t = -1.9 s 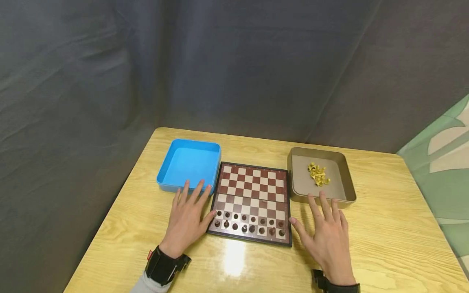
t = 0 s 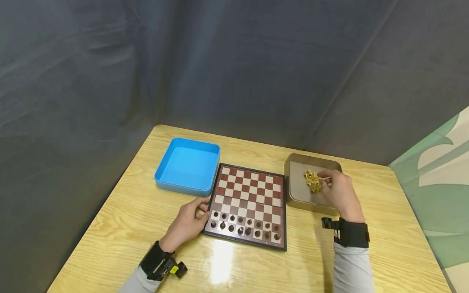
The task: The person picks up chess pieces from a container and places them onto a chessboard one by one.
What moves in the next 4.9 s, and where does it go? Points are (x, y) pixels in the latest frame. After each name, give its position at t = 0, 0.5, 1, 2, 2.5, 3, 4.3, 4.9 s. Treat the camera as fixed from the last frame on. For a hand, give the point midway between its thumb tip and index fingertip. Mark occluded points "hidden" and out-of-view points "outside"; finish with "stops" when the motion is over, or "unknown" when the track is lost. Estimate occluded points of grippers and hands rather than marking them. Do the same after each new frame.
gold chess rook: hidden hidden hidden (316, 187) (318, 184) (312, 178) (279, 176) (277, 179)
right hand: (325, 178) (324, 184) (324, 187) (322, 188) (324, 183) (319, 176) (287, 174) (283, 176)

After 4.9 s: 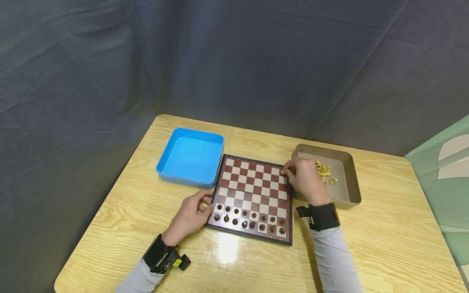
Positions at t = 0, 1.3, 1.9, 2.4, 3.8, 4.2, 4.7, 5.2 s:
gold chess pawn: hidden hidden hidden hidden (326, 177) (324, 175) (315, 171) (301, 173)
right hand: (290, 170) (301, 166) (328, 171) (332, 181) (332, 181) (331, 177) (323, 173) (308, 173)

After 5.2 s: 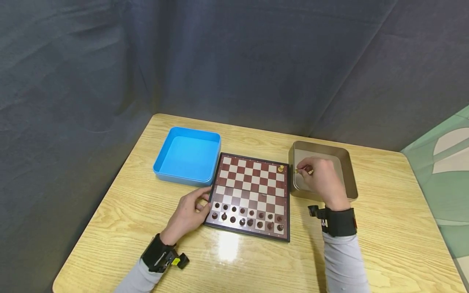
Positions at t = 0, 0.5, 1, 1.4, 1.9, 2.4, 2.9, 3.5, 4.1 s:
gold chess pawn: (298, 170) (291, 171) (285, 172) (283, 174) stops
right hand: (305, 170) (298, 170) (292, 171) (290, 172) (288, 173) (287, 174) (286, 175) (289, 170) (311, 164)

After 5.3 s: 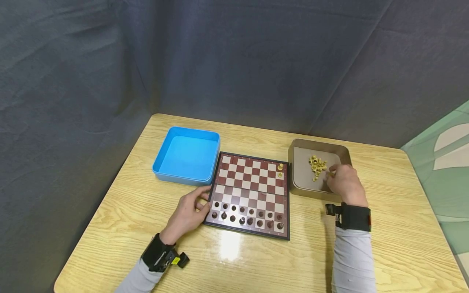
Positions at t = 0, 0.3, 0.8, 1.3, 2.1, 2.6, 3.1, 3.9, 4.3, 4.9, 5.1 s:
gold chess knight: (329, 173) (327, 172) (326, 172) (327, 172) (326, 169) (317, 161) (299, 159) (279, 165) (274, 166) stops
right hand: (333, 174) (330, 175) (330, 176) (334, 175) (335, 170) (324, 161) (306, 157) (287, 163) (282, 164) stops

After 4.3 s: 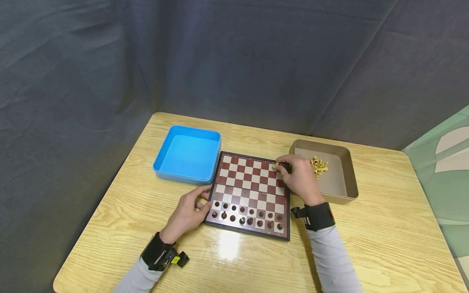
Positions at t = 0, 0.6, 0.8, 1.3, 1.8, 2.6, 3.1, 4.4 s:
right hand: (283, 164) (281, 165) (280, 165) (280, 165) (280, 165) (285, 161) (311, 158) (321, 181)

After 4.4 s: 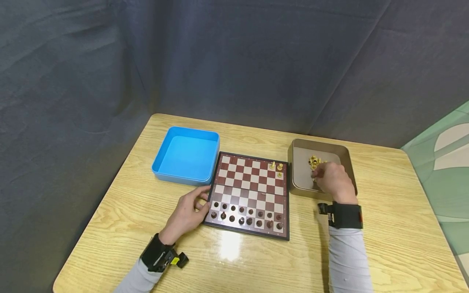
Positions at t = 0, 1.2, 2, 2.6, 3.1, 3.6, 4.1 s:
gold chess pawn: (314, 177) (304, 168) (284, 168) (277, 171) (273, 172) stops
right hand: (320, 180) (312, 167) (292, 166) (284, 170) (281, 171) (279, 172) (277, 173)

